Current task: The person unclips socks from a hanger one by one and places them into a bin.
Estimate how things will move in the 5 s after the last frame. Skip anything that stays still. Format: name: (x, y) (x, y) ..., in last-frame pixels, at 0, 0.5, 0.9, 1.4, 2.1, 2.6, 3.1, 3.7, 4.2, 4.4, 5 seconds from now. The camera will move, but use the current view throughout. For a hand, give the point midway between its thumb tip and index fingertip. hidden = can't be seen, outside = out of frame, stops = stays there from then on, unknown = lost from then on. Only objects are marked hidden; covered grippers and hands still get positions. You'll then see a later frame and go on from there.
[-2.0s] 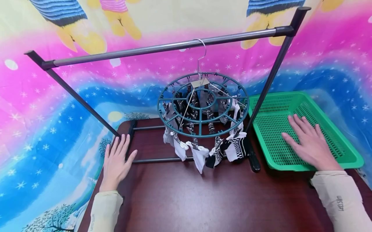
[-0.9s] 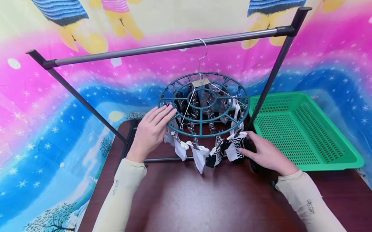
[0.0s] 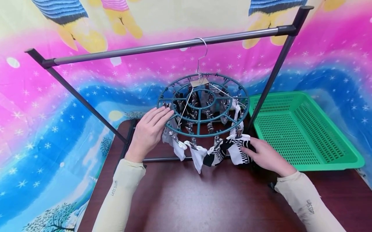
black and white checkered sock: (238, 152) (251, 153) (260, 152) (270, 155) (268, 156) (267, 156) (267, 157) (267, 157) (266, 157) (269, 159) (287, 142)
left hand: (171, 117) (170, 115) (169, 115) (169, 117) (248, 160) (239, 134) (245, 128) (246, 129) (245, 131) (243, 130) (241, 129)
right hand: (243, 148) (257, 144) (268, 145) (269, 147) (266, 148) (265, 150) (266, 151) (266, 151) (264, 151) (266, 152) (287, 134)

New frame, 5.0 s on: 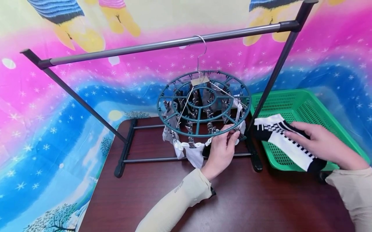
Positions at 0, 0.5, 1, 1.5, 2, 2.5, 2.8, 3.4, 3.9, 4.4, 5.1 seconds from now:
black and white checkered sock: (289, 142) (295, 114) (288, 108) (275, 116) (271, 122) (271, 126) (271, 127) stops
left hand: (241, 129) (241, 130) (241, 130) (241, 131) (240, 131) (240, 130) (240, 130) (240, 130) (240, 132) (240, 132) (245, 156)
right hand: (289, 134) (297, 105) (286, 97) (273, 105) (272, 110) (276, 117) (275, 120) (272, 119) (272, 122) (273, 125) (272, 121)

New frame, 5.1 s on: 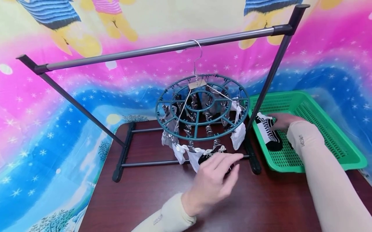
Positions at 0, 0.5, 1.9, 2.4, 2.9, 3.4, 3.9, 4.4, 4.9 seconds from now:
black and white checkered sock: (208, 155) (208, 155) (223, 152) (234, 157) (239, 161) (244, 165) stops
left hand: (242, 160) (185, 133) (199, 138) (199, 138) (209, 154) (229, 144) (233, 140) stops
right hand: (270, 123) (262, 118) (226, 149) (232, 150) (235, 152) (234, 154) (234, 156) (235, 158) (234, 159)

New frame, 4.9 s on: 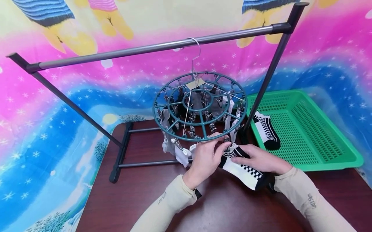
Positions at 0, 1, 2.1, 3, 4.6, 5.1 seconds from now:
black and white checkered sock: (244, 168) (275, 152) (289, 115) (281, 123) (283, 127) (284, 129)
left hand: (231, 140) (229, 139) (228, 142) (225, 141) stops
right hand: (232, 159) (263, 145) (287, 105) (286, 114) (286, 125) unknown

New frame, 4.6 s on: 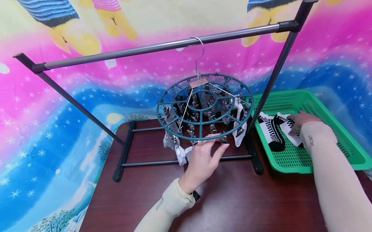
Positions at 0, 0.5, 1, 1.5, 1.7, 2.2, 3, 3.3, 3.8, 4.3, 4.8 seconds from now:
white sock: (239, 135) (239, 135) (239, 135) (239, 135) (239, 135) (239, 135) (231, 151) (225, 156) (225, 162) (224, 167) (224, 171)
left hand: (229, 142) (228, 142) (227, 145) (200, 137) (196, 136) (185, 136) (169, 126) (176, 130) (170, 127) (195, 154) (216, 145)

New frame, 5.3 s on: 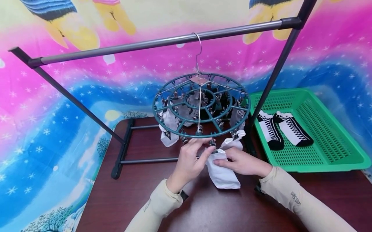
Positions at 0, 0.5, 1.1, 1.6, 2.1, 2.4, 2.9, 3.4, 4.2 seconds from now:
white sock: (223, 169) (222, 170) (225, 171) (236, 159) (256, 151) (270, 141) (286, 118) (288, 106) (271, 106)
left hand: (216, 144) (216, 144) (214, 143) (211, 142) (210, 143) stops
right hand: (217, 164) (216, 166) (219, 169) (234, 158) (255, 149) (270, 134) (295, 98) (287, 101) (270, 103)

